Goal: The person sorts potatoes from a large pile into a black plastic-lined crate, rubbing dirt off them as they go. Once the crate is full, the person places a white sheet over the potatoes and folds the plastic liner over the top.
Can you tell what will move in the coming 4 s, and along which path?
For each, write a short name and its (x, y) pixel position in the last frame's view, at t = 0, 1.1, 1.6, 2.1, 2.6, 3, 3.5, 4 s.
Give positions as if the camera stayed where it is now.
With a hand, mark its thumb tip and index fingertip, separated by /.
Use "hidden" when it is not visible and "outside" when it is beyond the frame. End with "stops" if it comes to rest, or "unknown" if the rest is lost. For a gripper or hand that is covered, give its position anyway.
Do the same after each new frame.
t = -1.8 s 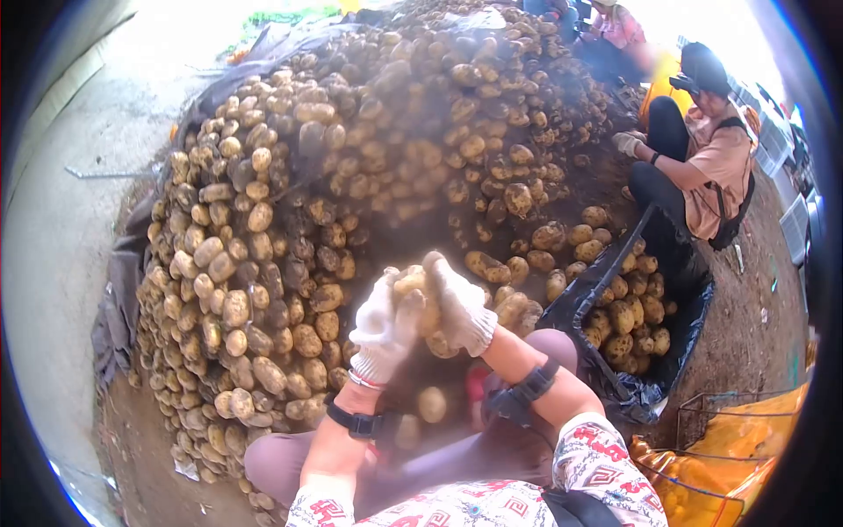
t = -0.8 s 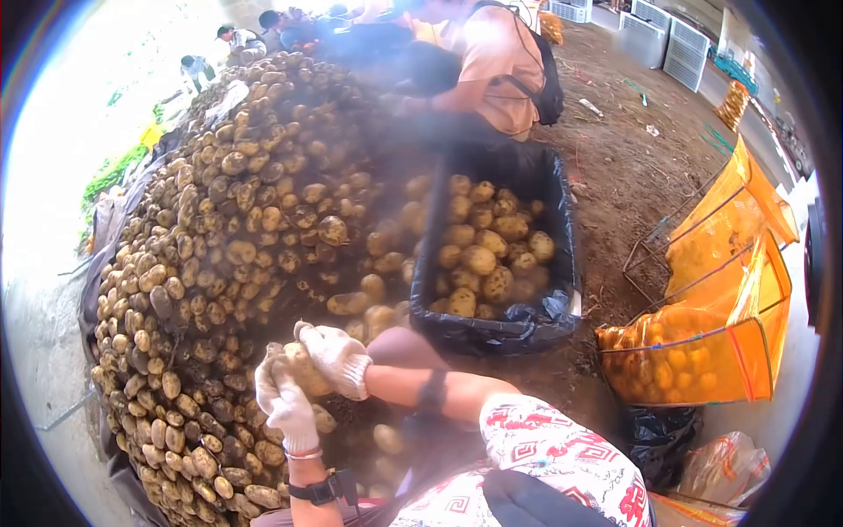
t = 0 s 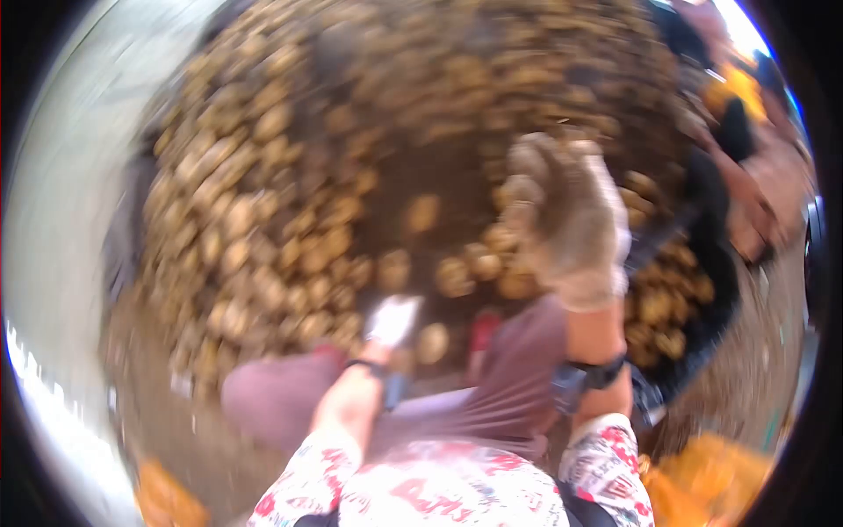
plump dirt-speckled potato: hidden (380, 258) (384, 236) (380, 249) (371, 257) (373, 263) (361, 253) (374, 241)
left hand: (416, 315)/(409, 309) (366, 240)/(368, 247) (353, 228)/(351, 202) (366, 242)/(371, 232) (342, 223)/(351, 215) (352, 230)/(360, 219) (329, 231)/(346, 221) (356, 239)/(369, 206)
right hand: (579, 146)/(554, 166) (404, 204)/(410, 201) (376, 278)/(387, 199) (391, 276)/(414, 253) (384, 290)/(391, 245) (381, 296)/(399, 259) (372, 278)/(392, 265) (370, 280)/(357, 244)

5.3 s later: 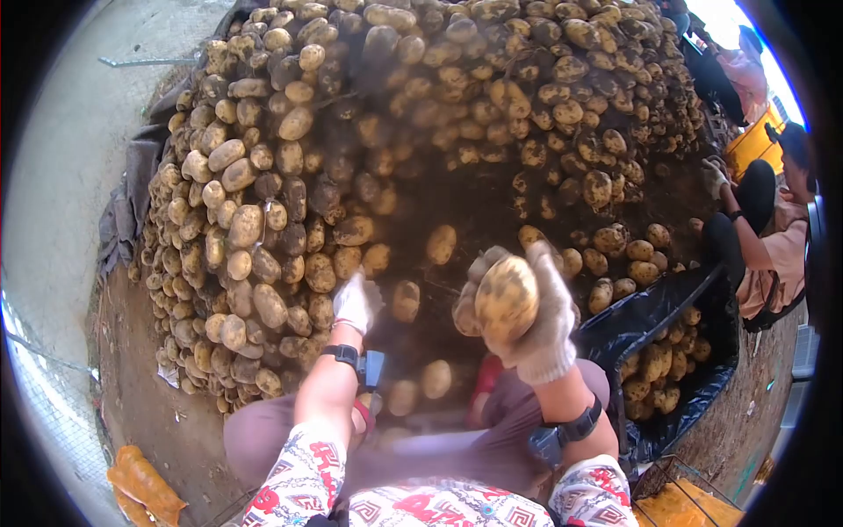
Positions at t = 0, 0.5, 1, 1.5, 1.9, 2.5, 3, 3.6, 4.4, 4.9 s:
plump dirt-speckled potato: (507, 298) (692, 359) hidden hidden hidden hidden hidden hidden hidden hidden
oblong yellow potato: (377, 258) (377, 258) (380, 259) (387, 268) (424, 287) (395, 381) (440, 373) (438, 386) (701, 376) hidden
left hand: (354, 274)/(365, 283) (369, 286)/(352, 287) (390, 268)/(373, 250) (374, 260)/(376, 258) (428, 313)/(417, 261) (392, 368)/(417, 336) (425, 361)/(427, 332) (414, 347)/(421, 329) (405, 329)/(388, 326) (412, 398)/(394, 374)
right hand: (546, 244)/(499, 255) (705, 362)/(699, 352) (502, 250)/(486, 246) (460, 274)/(463, 263) (432, 325)/(446, 268) (408, 399)/(404, 340) (475, 329)/(442, 322) (462, 339)/(446, 342) (717, 376)/(711, 358) (480, 286)/(468, 281)

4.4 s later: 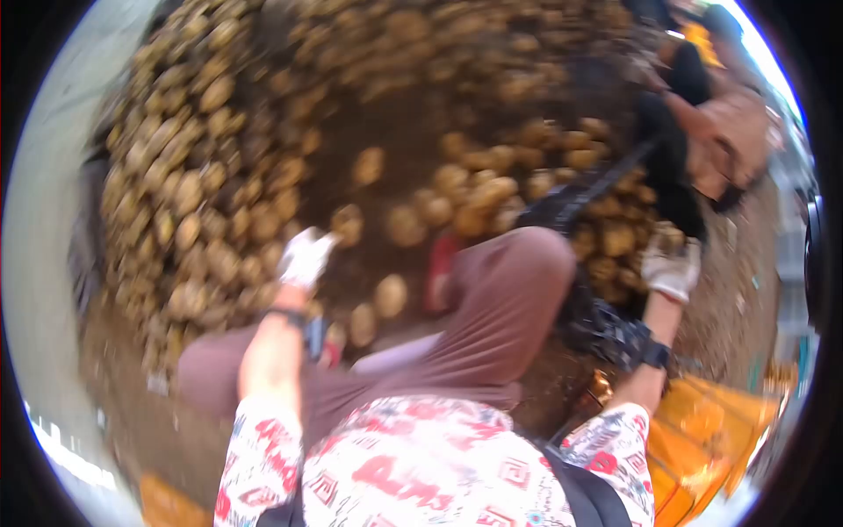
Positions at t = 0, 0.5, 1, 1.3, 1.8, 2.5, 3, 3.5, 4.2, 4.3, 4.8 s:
large muddy potato: (364, 324) (363, 319) (347, 288) (337, 206) (363, 195) (338, 211) (324, 207) (320, 202) (331, 212) (333, 213) (354, 223)
left hand: (338, 235)/(326, 240) (369, 315)/(349, 299) (335, 273)/(337, 271) (304, 190)/(325, 179) (375, 201)/(347, 181) (322, 191)/(313, 176) (305, 204)/(305, 189) (267, 174)/(283, 160) (282, 186)/(306, 183) (288, 187)/(319, 185) (302, 177)/(310, 169)
right hand: (688, 240)/(675, 221) (373, 145)/(370, 154) (355, 152)/(356, 162) (336, 235)/(342, 176) (371, 157)/(366, 156) (345, 234)/(355, 184) (337, 222)/(322, 178) (328, 216)/(340, 172) (343, 197)/(339, 171) (334, 219)/(309, 190) (336, 224)/(347, 205)

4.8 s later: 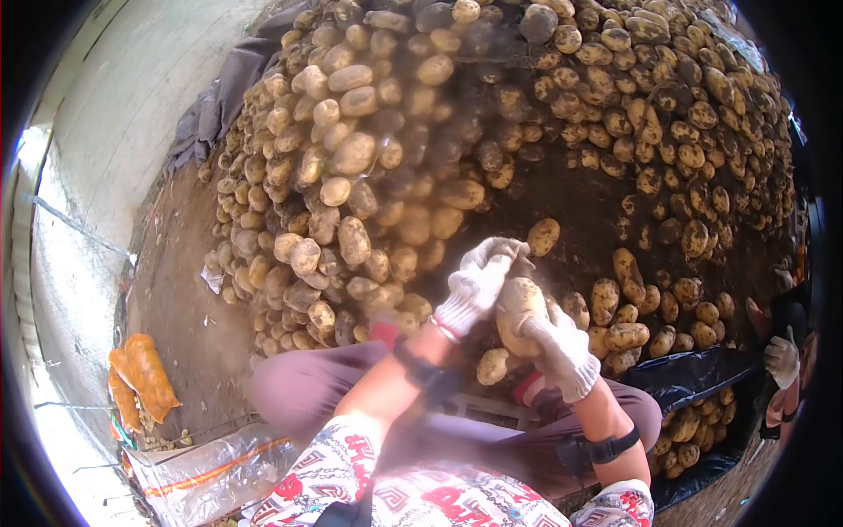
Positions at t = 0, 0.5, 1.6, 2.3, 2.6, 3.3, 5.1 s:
large muddy potato: (522, 315) (548, 312) (675, 334) hidden hidden hidden hidden
large oval yellow potato: hidden hidden (485, 328) (468, 313) (464, 306) (552, 310) (574, 392)
left hand: (511, 252)/(521, 248) (400, 270)/(388, 244) (497, 277)/(469, 269) (485, 331)/(449, 310) (483, 315)/(448, 304) (532, 306)/(535, 282) (569, 341)/(581, 307)
right hand: (522, 330)/(530, 301) (556, 318)/(543, 312) (702, 353)/(685, 304) (727, 311)/(692, 273) (588, 267)/(582, 263) (543, 330)/(568, 284) (599, 354)/(593, 331)

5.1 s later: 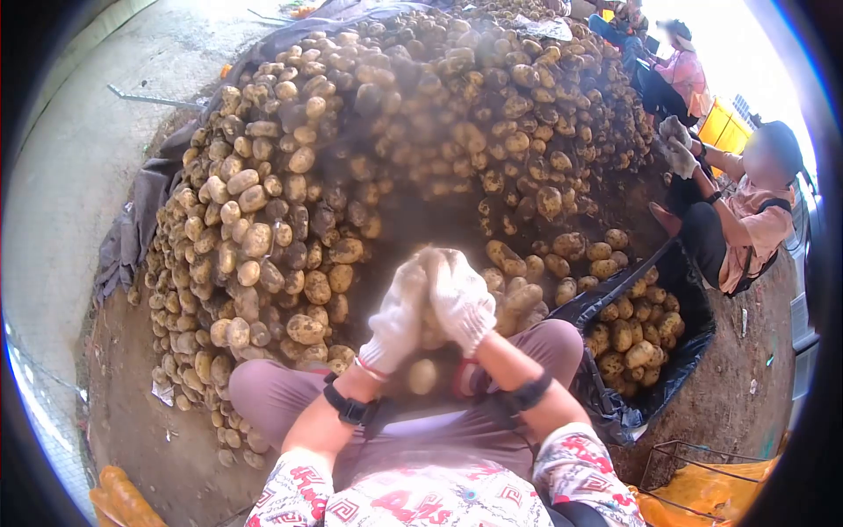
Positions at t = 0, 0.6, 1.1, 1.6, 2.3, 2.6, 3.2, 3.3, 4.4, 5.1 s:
large oval yellow potato: (431, 300) (378, 290) (353, 300) (360, 301) (369, 290) (392, 286) (380, 298) (376, 297) (406, 300) (418, 327)
left hand: (417, 278)/(419, 257) (381, 289)/(376, 249) (330, 257)/(353, 251) (334, 252)/(356, 250) (365, 289)/(361, 269) (384, 285)/(365, 259) (363, 266)/(379, 271) (352, 263)/(371, 267) (407, 297)/(399, 279) (384, 342)/(404, 325)
right hand: (435, 270)/(429, 263) (392, 241)/(391, 245) (358, 282)/(362, 266) (375, 289)/(372, 264) (372, 316)/(385, 263) (382, 321)/(407, 257) (366, 331)/(389, 277) (368, 327)/(391, 268) (396, 308)/(391, 281) (398, 303)/(399, 291)

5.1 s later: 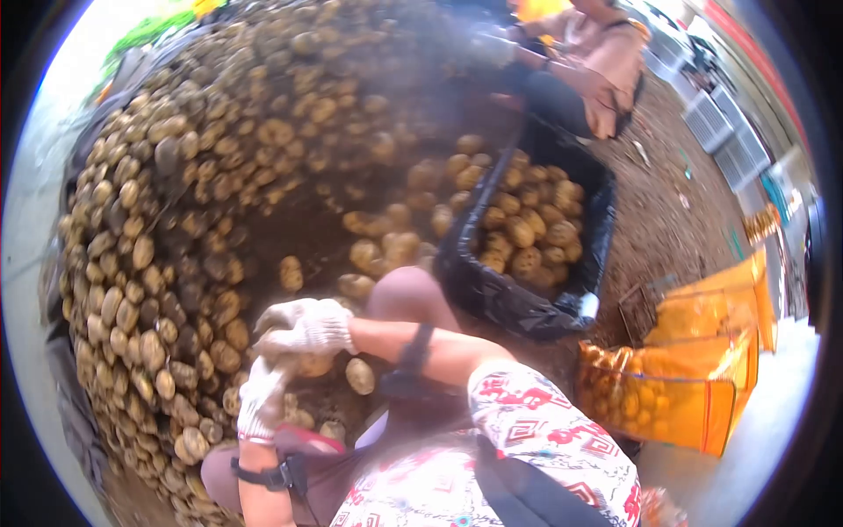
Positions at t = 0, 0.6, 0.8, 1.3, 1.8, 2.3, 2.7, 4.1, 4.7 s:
large oval yellow potato: (298, 356) (304, 360) (294, 351) (262, 323) (265, 346) (250, 336) (254, 330) (260, 332) (256, 337)
left hand: (287, 382)/(292, 357) (280, 378)/(282, 360) (279, 361)/(277, 350) (291, 341)/(253, 326) (227, 340)/(256, 324) (243, 334)/(238, 321) (250, 339)/(239, 321) (242, 332)/(243, 323) (219, 329)/(241, 321)
right hand: (264, 347)/(265, 330) (271, 353)/(275, 330) (264, 339)/(272, 314) (263, 284)/(257, 278) (252, 312)/(250, 298) (276, 370)/(290, 348) (272, 361)/(286, 339) (268, 360)/(280, 335) (274, 371)/(281, 349)

